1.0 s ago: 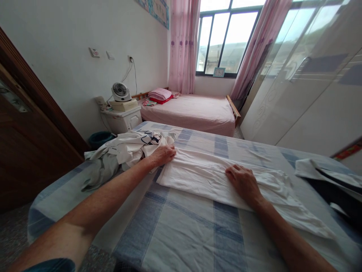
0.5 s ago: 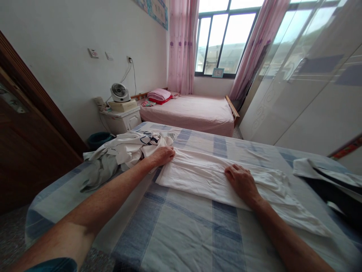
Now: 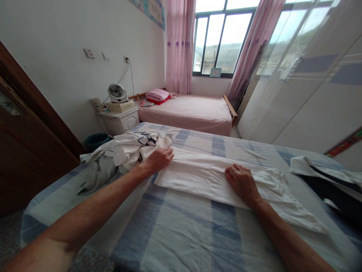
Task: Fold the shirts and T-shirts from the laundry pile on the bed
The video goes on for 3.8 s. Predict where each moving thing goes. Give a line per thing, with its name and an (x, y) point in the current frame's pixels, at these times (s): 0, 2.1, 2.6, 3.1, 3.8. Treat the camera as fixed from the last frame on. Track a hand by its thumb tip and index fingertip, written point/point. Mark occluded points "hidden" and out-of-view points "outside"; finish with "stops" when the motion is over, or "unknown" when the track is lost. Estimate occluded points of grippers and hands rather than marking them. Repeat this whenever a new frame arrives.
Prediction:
white T-shirt with colorful pink print: (224, 183) (223, 181) (225, 183) (241, 184) (266, 187)
left hand: (169, 157)/(170, 158) (178, 160)/(170, 163) (180, 157)/(177, 155) unknown
right hand: (228, 172)/(227, 173) (261, 185)/(256, 173) (230, 189)/(227, 174) (295, 172)/(278, 164) (290, 188)/(288, 171)

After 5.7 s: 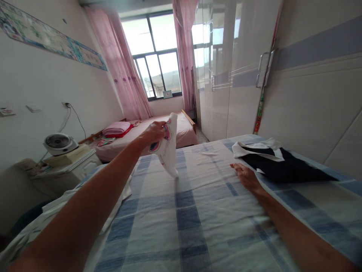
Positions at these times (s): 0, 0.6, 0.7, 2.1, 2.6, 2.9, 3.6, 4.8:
white T-shirt with colorful pink print: hidden (182, 188) (175, 195) (175, 195) (175, 195) (175, 195) (169, 191) (261, 158)
right hand: (234, 164)/(229, 166) (229, 169)/(225, 169) (225, 169)/(222, 168) (180, 176)/(177, 172) (182, 170)/(180, 162) (196, 191)/(193, 182) (207, 207)/(203, 207) (297, 158)/(295, 159)

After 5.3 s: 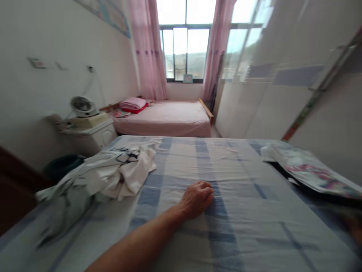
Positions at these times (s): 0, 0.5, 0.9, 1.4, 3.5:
white T-shirt with dark bow print: (107, 162) (107, 162) (116, 162) (117, 154) (204, 180)
left hand: (212, 195)/(213, 197) (191, 173)/(191, 171) (121, 156)/(119, 154) (148, 133)/(149, 133) (168, 161)/(168, 158)

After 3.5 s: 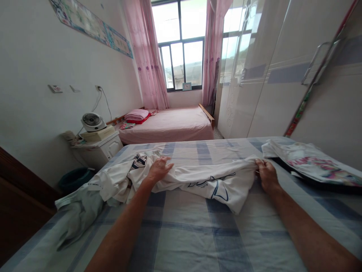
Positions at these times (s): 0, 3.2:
white T-shirt with dark bow print: (209, 181) (203, 135)
left hand: (172, 164)/(172, 161) (154, 106)/(154, 107)

